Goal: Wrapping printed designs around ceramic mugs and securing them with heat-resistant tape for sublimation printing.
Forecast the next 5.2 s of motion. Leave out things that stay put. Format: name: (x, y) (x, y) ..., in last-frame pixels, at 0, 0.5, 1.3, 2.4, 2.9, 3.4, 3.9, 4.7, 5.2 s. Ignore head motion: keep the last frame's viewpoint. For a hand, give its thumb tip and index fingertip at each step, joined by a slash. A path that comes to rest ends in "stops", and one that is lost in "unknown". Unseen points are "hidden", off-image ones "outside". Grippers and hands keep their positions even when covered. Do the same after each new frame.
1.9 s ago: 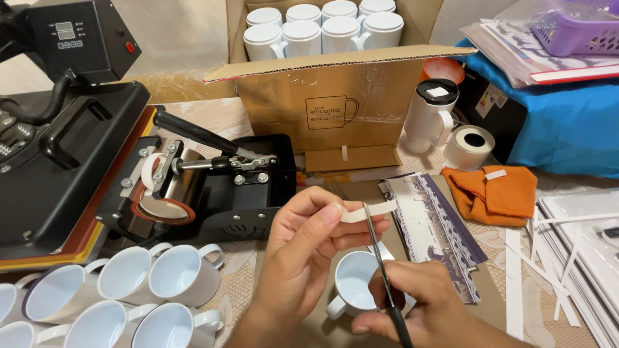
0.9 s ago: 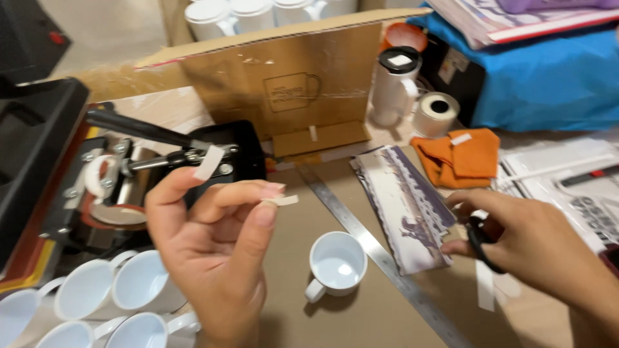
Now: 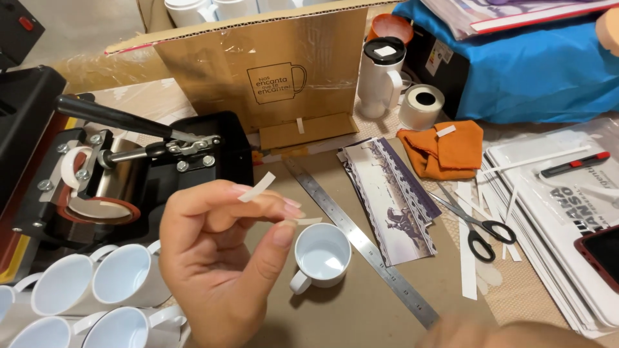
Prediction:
purple and white printed design sheet: (389, 201) (389, 201) (389, 201) (375, 165) (340, 218) (332, 229) (338, 231) (348, 235) (346, 276)
small piece of white tape: (256, 187) (252, 182) (184, 239) (191, 134) (209, 227) (236, 198) (260, 230) (254, 239) (247, 235)
small piece of white tape: (307, 221) (300, 217) (243, 273) (254, 130) (224, 207) (242, 191) (276, 208) (282, 214) (286, 216)
left hand: (283, 227)/(240, 198) (275, 226)/(236, 196) (202, 294)/(163, 245) (294, 228)/(185, 159) (296, 281)/(215, 231) (305, 246)/(238, 205) (322, 324)/(258, 229) (315, 282)/(257, 245) (319, 281)/(252, 244)

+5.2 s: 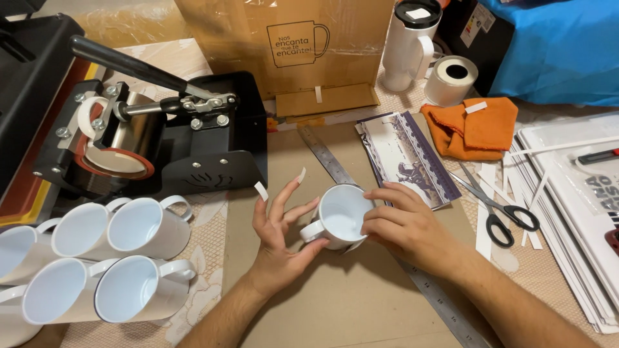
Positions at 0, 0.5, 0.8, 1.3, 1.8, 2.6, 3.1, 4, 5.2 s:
white ceramic mug: (344, 217) (336, 234) (336, 240) (341, 238) (340, 238) (341, 237) (340, 239) (345, 239) (343, 214)
purple and white printed design sheet: (356, 240) (343, 257) (340, 261) (345, 256) (343, 256) (344, 255) (349, 256) (329, 255) (306, 227)
small piece of white tape: (261, 190) (269, 222) (291, 235) (275, 221) (278, 215) (285, 221) (260, 186) (293, 198) (265, 174)
small piece of white tape: (301, 175) (306, 180) (319, 183) (311, 187) (315, 188) (323, 197) (320, 192) (322, 196) hidden
left hand: (328, 243)/(266, 197) (347, 272)/(277, 217) (339, 274)/(303, 219) (341, 267)/(274, 219) (342, 269)/(275, 215) (342, 268)/(283, 222) (337, 271)/(269, 191) (339, 272)/(295, 197) (323, 233)/(273, 177)
right hand: (364, 233)/(365, 229) (364, 252)/(371, 253) (356, 265)/(357, 255) (364, 259)/(373, 260) (366, 259)/(372, 263) (364, 260)/(375, 264) (376, 216)/(372, 198) (360, 277)/(360, 194) (362, 239)/(380, 185)

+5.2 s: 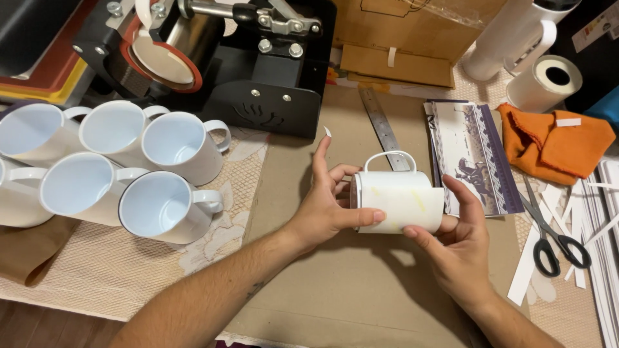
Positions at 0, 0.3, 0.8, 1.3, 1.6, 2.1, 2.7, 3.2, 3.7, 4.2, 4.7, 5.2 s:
white ceramic mug: (393, 200) (395, 201) (404, 209) (414, 236) (418, 241) (419, 248) (432, 273) (449, 265) (446, 266) (436, 253) (422, 249) (417, 249)
purple and white printed design sheet: (400, 210) (403, 212) (412, 232) (416, 210) (417, 216) (425, 221) (436, 247) (449, 240) (443, 239) (439, 279) (423, 275) (417, 273)
small piece of white tape: (327, 131) (333, 132) (341, 127) (350, 158) (356, 178) (368, 217) (387, 247) (401, 318) (381, 296) (326, 153) (326, 137) (329, 142)
left hand: (379, 215)/(329, 138) (381, 219)/(334, 138) (386, 244)/(339, 137) (389, 277)/(370, 257) (392, 278)/(388, 252) (390, 283)/(377, 223) (400, 308)/(396, 247) (395, 307)/(412, 311) (399, 308)/(398, 294) (398, 292)/(339, 165) (399, 284)/(336, 149) (401, 287)/(338, 155)
right hand: (410, 232)/(446, 181) (411, 233)/(445, 182) (415, 252)/(457, 200) (423, 279)/(512, 229) (413, 276)/(493, 243) (466, 263)/(505, 219) (463, 257)/(477, 248) (508, 266)/(482, 256) (494, 262)/(464, 255) (494, 271)/(486, 278) (449, 274)/(452, 275) (434, 270)/(447, 268)

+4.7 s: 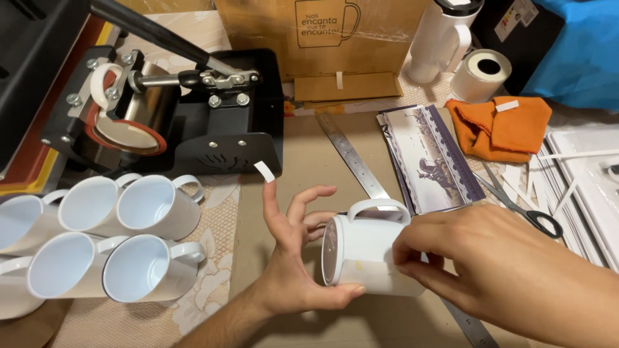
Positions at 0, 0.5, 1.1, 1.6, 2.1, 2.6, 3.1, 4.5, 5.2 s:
white ceramic mug: (372, 253) (370, 253) (374, 260) (357, 257) (339, 224) (353, 221) (349, 214) (340, 203) (343, 199)
purple and white printed design sheet: (377, 276) (374, 276) (370, 233) (350, 235) (334, 192) (352, 189) (343, 182) (348, 218) (339, 209)
small piece of white tape: (264, 171) (268, 176) hidden hidden (210, 236) (280, 215) (267, 182) (285, 152) (282, 157)
left hand: (359, 290)/(275, 180) (362, 292)/(277, 185) (359, 314)/(317, 244) (337, 310)/(323, 293) (344, 273)/(227, 239) (354, 256)/(274, 216) (344, 249)/(265, 189) (335, 235)/(282, 161) (326, 215)/(278, 162)
right hand: (403, 271)/(408, 271) (394, 269)/(404, 265) (420, 296)/(411, 216) (435, 276)/(423, 226) (389, 261)/(386, 191) (385, 232)/(364, 225) (380, 220)/(362, 208) (365, 204)/(361, 203) (367, 193)/(362, 198)

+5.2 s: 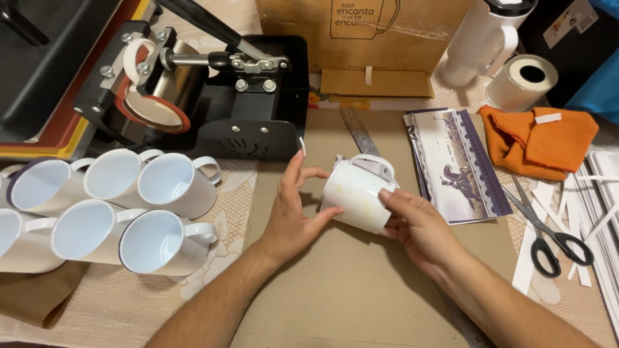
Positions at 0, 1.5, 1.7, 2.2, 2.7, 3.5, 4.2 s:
white ceramic mug: (360, 195) (390, 158) (385, 166) (376, 194) (368, 210) (374, 222) (383, 264)
purple and white printed design sheet: (355, 205) (343, 198) (349, 221) (351, 229) (363, 236) (368, 201) (382, 236)
small piece of white tape: (302, 146) (319, 141) (307, 136) (297, 143) (274, 140) (284, 228) (297, 279)
small piece of white tape: hidden hidden (354, 280) (354, 280) (381, 258) hidden hidden
left hand: (340, 209)/(297, 150) (349, 235)/(315, 147) (319, 220)/(306, 146) (332, 209)/(295, 150) (323, 203)/(277, 149) (358, 259)/(346, 206) (349, 304)/(352, 244)
right hand: (385, 192)/(378, 197) (409, 183)/(401, 169) (408, 180)/(396, 169) (408, 196)/(394, 188) (403, 223)/(387, 211) (409, 242)/(397, 240) (427, 241)/(406, 223)

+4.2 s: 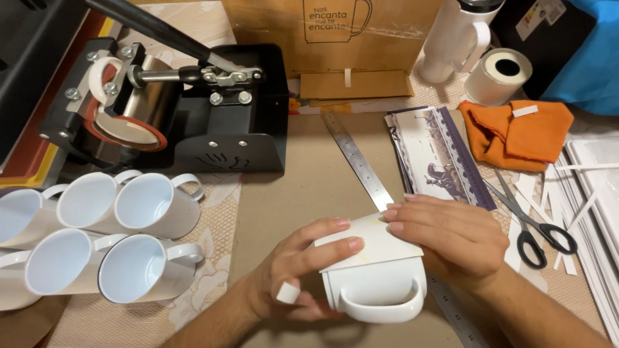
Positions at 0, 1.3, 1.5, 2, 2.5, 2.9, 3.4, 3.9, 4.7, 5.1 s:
white ceramic mug: (372, 271) (382, 295) (334, 226) (321, 198) (349, 222) (347, 244) (349, 244) (346, 234) (349, 237) (353, 245)
purple and white printed design sheet: (370, 242) (372, 256) (366, 279) (353, 274) (364, 271) (335, 203) (337, 213) (332, 204) (342, 202) (347, 211)
small piece of white tape: (287, 293) (262, 273) (223, 157) (232, 144) (248, 163) (219, 239) (223, 280) (219, 261) (225, 229) (239, 252)
small piece of white tape: hidden hidden (369, 298) (362, 327) (376, 277) hidden hidden hidden hidden hidden
left hand: (341, 313)/(340, 253) (343, 337)/(319, 245) (320, 278)/(230, 170) (304, 246)/(238, 153) (337, 276)/(250, 171) (346, 295)/(227, 245) (356, 288)/(228, 273) (328, 274)/(237, 259) (350, 284)/(244, 227) (346, 296)/(283, 243)
right hand: (413, 245)/(393, 228) (427, 267)/(409, 232) (430, 213)/(437, 207) (394, 248)/(381, 244) (396, 250)/(416, 228) (401, 265)/(421, 233) (395, 268)/(382, 258) (388, 256)/(382, 251) (381, 274)/(381, 267) (387, 276)/(394, 276)

